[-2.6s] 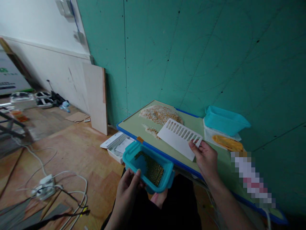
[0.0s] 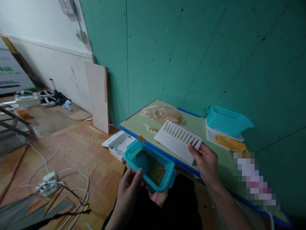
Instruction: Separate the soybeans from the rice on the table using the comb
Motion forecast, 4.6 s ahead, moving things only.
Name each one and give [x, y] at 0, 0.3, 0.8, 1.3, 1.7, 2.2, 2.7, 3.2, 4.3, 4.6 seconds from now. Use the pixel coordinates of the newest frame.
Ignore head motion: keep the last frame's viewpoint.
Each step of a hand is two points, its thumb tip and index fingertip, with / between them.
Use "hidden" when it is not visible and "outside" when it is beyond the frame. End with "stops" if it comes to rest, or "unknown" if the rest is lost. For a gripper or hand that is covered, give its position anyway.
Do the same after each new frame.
white slotted plastic comb: [178, 141] [177, 141] [176, 140] [172, 139] [171, 140] [171, 141] [170, 141] [185, 139] [176, 135] [176, 136]
right hand: [188, 146]/[188, 142] [187, 145]/[186, 142] [186, 145]/[186, 142] [182, 144]/[182, 141] [181, 144]/[181, 141] [181, 145]/[181, 143] [180, 145]/[180, 143] [194, 142]/[194, 139] [185, 138]/[185, 136] [186, 139]/[186, 136]

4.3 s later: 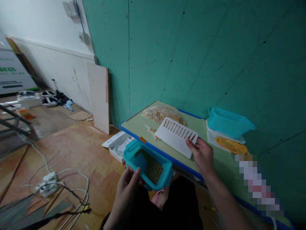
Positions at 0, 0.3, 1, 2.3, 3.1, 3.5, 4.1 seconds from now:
white slotted plastic comb: [177, 137] [178, 137] [175, 138] [169, 139] [160, 141] [180, 144] [186, 141]
right hand: [186, 140]/[186, 138] [188, 141]/[188, 138] [186, 142]/[185, 139] [180, 143]/[179, 141] [173, 152]/[169, 150] [191, 152]/[189, 152] [193, 148]/[194, 151]

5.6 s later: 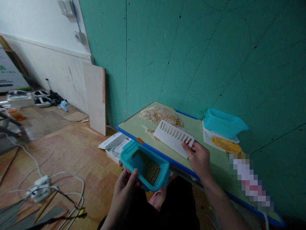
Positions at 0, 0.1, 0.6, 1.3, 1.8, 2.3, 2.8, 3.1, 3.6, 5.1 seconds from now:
white slotted plastic comb: [174, 138] [173, 138] [170, 138] [168, 139] [165, 139] [165, 140] [164, 142] [164, 144] [157, 153] [175, 137]
small batch of soybeans and rice: [151, 132] [151, 132] [148, 131] [150, 142] [150, 142] [149, 143] [149, 145] [152, 132] stops
right hand: [182, 142]/[182, 144] [181, 142]/[180, 143] [179, 142]/[178, 142] [177, 144]/[176, 144] [174, 143]/[173, 144] [174, 145]/[174, 145] [174, 149]/[173, 150] [173, 153]/[171, 153] [178, 162]/[168, 157] [182, 143]/[182, 143]

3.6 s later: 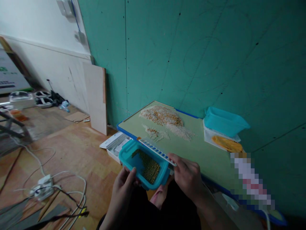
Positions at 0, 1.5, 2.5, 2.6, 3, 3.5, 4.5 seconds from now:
white slotted plastic comb: [157, 152] [174, 136] [172, 136] [171, 136] [170, 136] [169, 136] [162, 136]
small batch of soybeans and rice: [153, 132] [153, 132] [148, 131] [148, 131] [147, 131] [147, 131] [149, 139]
right hand: [177, 161]/[167, 156] [182, 141]/[182, 142] [180, 140]/[180, 142] [179, 140]/[179, 141] [179, 140]/[179, 141] [177, 140]/[176, 141] [171, 140]/[171, 142]

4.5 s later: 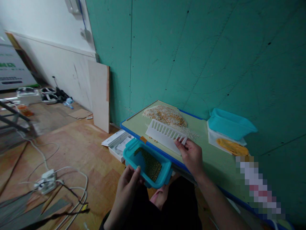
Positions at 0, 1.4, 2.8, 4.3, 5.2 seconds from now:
white slotted plastic comb: [166, 136] [158, 134] [156, 137] [169, 141] [178, 131]
small batch of soybeans and rice: [153, 139] hidden hidden [154, 131] [154, 131]
left hand: [140, 168]/[139, 174] [139, 168]/[138, 175] [138, 163]/[137, 167] [136, 168]/[136, 173] [136, 168]/[136, 172]
right hand: [175, 141]/[174, 143] [167, 140]/[166, 141] [165, 144]/[164, 144] [184, 152]/[179, 150] [187, 143]/[186, 144]

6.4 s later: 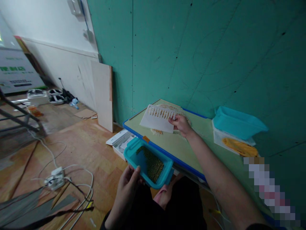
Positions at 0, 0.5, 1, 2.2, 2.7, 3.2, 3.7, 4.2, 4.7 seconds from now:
white slotted plastic comb: [158, 119] [153, 122] [159, 117] [158, 121] [158, 122] [157, 123] [158, 123] [156, 125] [156, 126]
small batch of soybeans and rice: [157, 132] [157, 132] [157, 132] [160, 135] [161, 136] [160, 137] [160, 137] [160, 139] [160, 140]

